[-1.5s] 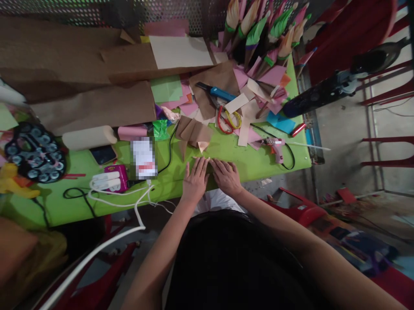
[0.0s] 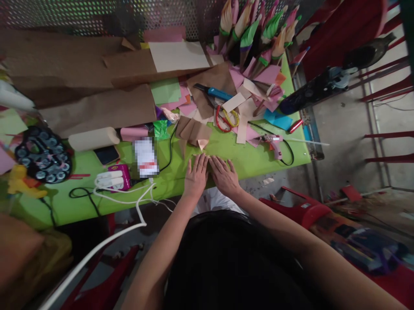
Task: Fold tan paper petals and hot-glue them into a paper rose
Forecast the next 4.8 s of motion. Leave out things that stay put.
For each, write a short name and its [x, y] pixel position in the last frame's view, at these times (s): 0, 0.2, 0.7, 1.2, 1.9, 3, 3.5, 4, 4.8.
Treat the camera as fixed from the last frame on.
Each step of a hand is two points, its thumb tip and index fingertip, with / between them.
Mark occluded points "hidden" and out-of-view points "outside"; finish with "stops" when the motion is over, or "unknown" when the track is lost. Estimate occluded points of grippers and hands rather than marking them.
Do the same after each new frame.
thin yellowish stick: hidden hidden hidden hidden hidden [214, 160] [217, 159] [226, 143] [226, 140]
left hand: [208, 169]/[208, 155] [208, 168]/[208, 153] [208, 168]/[208, 153] [208, 168]/[208, 153] [208, 168]/[208, 153] [201, 166]/[202, 153] [209, 161]/[210, 163] [201, 158]/[204, 158] [209, 161]/[211, 161]
right hand: [213, 172]/[208, 158] [213, 170]/[209, 157] [212, 170]/[209, 156] [212, 170]/[209, 156] [213, 171]/[209, 157] [219, 163]/[217, 162] [221, 164]/[218, 163] [235, 153]/[233, 149] [210, 164]/[215, 166]

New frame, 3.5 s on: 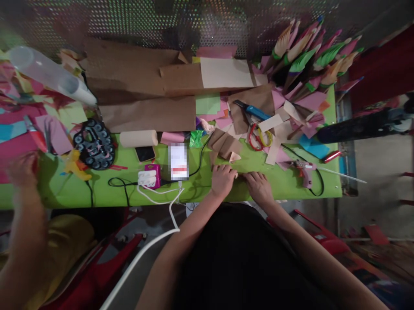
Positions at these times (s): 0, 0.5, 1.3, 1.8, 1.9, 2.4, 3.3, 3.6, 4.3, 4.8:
tan paper petal: [235, 175] [231, 171] [236, 177] [229, 177] [229, 179] [230, 179] [225, 173] [224, 171] stops
tan paper petal: [235, 157] [235, 157] [235, 157] [235, 157] [235, 157] [235, 157] [236, 155] [235, 156] [231, 164] [230, 165]
thin yellowish stick: [243, 174] [256, 160] [259, 159] stops
left hand: [235, 174]/[235, 176] [228, 170]/[230, 170] [237, 175]/[239, 175] [230, 178]/[230, 179] [231, 179]/[231, 180] [228, 176]/[228, 181] [226, 173]/[222, 173] [225, 172]/[219, 172] [226, 169]/[221, 166] [226, 165]/[226, 169]
right hand: [245, 179]/[241, 176] [263, 171]/[260, 166] [238, 178]/[241, 180] [233, 178]/[237, 178] [231, 178]/[237, 180] [230, 178]/[234, 182] [238, 158]/[239, 155] [234, 159]/[235, 156] [232, 167]/[232, 162] [232, 167]/[234, 167]

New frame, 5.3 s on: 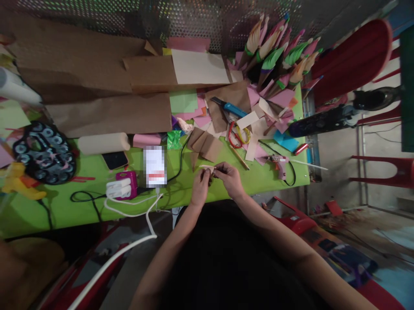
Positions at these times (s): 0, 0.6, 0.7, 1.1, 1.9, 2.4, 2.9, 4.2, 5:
left hand: [209, 168]/[212, 172] [208, 170]/[206, 170] [210, 170]/[207, 172] [205, 167]/[205, 170] [205, 167]/[206, 166] [204, 170]/[206, 170] [205, 169]/[206, 173] [207, 172]/[207, 174] [203, 174]/[199, 178]

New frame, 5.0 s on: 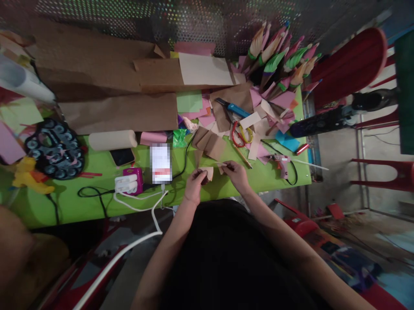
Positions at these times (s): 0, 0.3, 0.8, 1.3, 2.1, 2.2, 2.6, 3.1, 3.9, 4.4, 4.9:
tan paper petal: [208, 173] [210, 173] [217, 174] [216, 172] [211, 173] stops
pink hot glue gun: [282, 162] [282, 162] [282, 162] [282, 162] [280, 162] [289, 161] [254, 166] [244, 169] [238, 170] stops
left hand: [208, 171]/[204, 175] [210, 170]/[208, 175] [215, 168]/[216, 168] [214, 168]/[212, 171] [210, 169]/[206, 174] [210, 170]/[207, 175] stops
right hand: [221, 167]/[222, 165] [214, 171]/[216, 170] [214, 171]/[215, 173] [216, 168]/[218, 173] [278, 163]/[277, 166] [275, 167]/[276, 168] [249, 178]/[250, 177] [235, 177]/[235, 181] [232, 176]/[233, 179] stops

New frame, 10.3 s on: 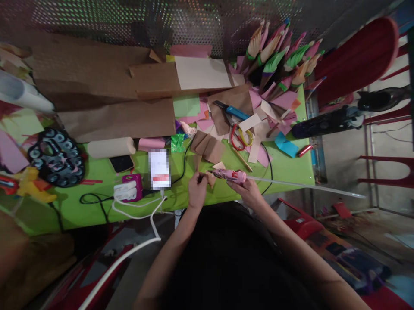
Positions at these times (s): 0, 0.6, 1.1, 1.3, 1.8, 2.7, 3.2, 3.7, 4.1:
tan paper petal: [219, 165] [219, 165] [219, 165] [219, 165] [219, 165] [222, 172] [216, 177] stops
pink hot glue gun: [234, 176] [238, 180] [250, 175] [276, 165] [278, 162] [275, 161] stops
left hand: [207, 175]/[207, 180] [204, 174]/[204, 179] [201, 172]/[200, 177] [200, 173]/[199, 177] [201, 175]/[200, 177] [205, 175]/[203, 176] [208, 175]/[208, 177] stops
right hand: [228, 181]/[232, 187] [232, 184]/[237, 190] [241, 178]/[243, 183] [266, 164]/[261, 170] [273, 164]/[275, 168] [222, 170]/[220, 169] [214, 176]/[216, 175] [218, 173]/[217, 173] [219, 172]/[219, 174]

